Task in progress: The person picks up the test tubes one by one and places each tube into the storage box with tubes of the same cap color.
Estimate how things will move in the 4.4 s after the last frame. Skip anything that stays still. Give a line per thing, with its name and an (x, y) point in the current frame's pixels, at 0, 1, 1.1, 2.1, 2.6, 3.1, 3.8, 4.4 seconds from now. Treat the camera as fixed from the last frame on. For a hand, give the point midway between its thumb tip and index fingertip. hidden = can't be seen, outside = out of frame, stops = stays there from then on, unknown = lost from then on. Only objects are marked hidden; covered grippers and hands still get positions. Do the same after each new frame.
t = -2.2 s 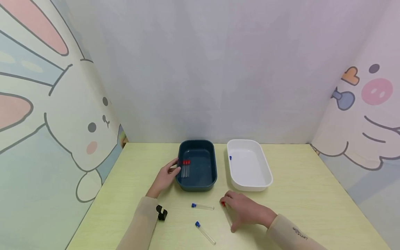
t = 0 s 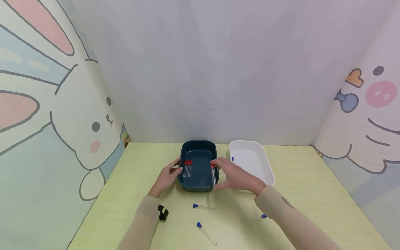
red-capped test tube: (214, 176) (201, 163) (199, 161) (195, 167) stops
right hand: (212, 178) (199, 164) (197, 163) (192, 169) (190, 170) (190, 170) (194, 160) (205, 158)

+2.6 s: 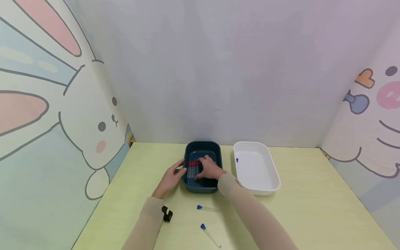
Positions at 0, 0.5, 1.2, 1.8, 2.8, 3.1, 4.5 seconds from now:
right hand: (195, 170) (194, 170) (198, 161) (209, 159) (222, 160) (228, 160) (262, 162)

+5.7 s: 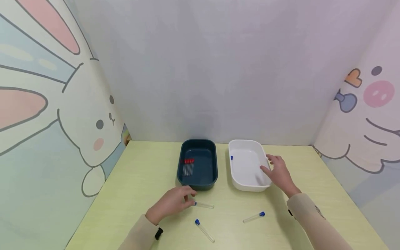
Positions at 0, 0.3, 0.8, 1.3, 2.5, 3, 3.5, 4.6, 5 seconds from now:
blue-capped test tube: (203, 205) (203, 205) (203, 205) (203, 205) (202, 208) (202, 208) (205, 209) (230, 176) (237, 165)
left hand: (195, 204) (197, 205) (198, 206) (198, 207) (201, 208) (204, 211) (208, 211) (234, 178) (240, 167)

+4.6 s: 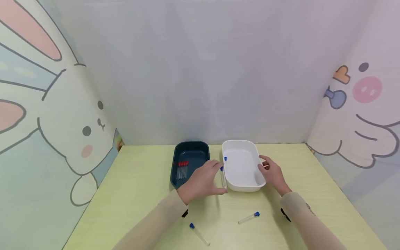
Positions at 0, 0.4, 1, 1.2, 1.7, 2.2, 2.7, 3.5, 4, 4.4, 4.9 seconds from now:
blue-capped test tube: (223, 178) (229, 167) (232, 157) (231, 158) (231, 160) (230, 162) hidden hidden (227, 165) stops
left hand: (226, 180) (233, 169) (235, 158) (234, 159) (234, 162) (234, 163) (234, 164) (235, 151) (229, 152) (222, 158) (209, 174)

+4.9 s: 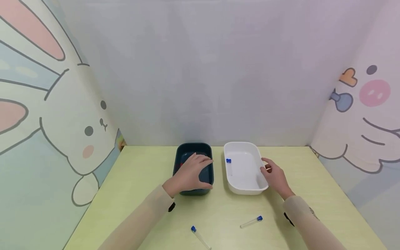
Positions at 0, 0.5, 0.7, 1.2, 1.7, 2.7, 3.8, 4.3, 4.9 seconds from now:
blue-capped test tube: (201, 237) (201, 237) (201, 237) (201, 237) (201, 237) (206, 232) (218, 224) (216, 225) (220, 220)
left hand: (213, 176) (201, 188) (200, 195) (204, 215) (203, 232) (205, 231) (217, 222) (214, 225) (222, 225)

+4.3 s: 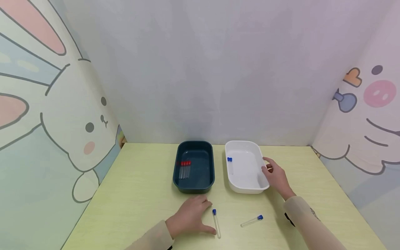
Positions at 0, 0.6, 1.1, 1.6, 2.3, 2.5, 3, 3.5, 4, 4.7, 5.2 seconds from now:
blue-capped test tube: (217, 224) (221, 218) (229, 209) (235, 185) (236, 159) (235, 158) (234, 159) (234, 161) (234, 162) (235, 164) (234, 165)
left hand: (214, 223) (223, 224) (231, 213) (237, 188) (237, 162) (237, 160) (236, 162) (236, 164) stops

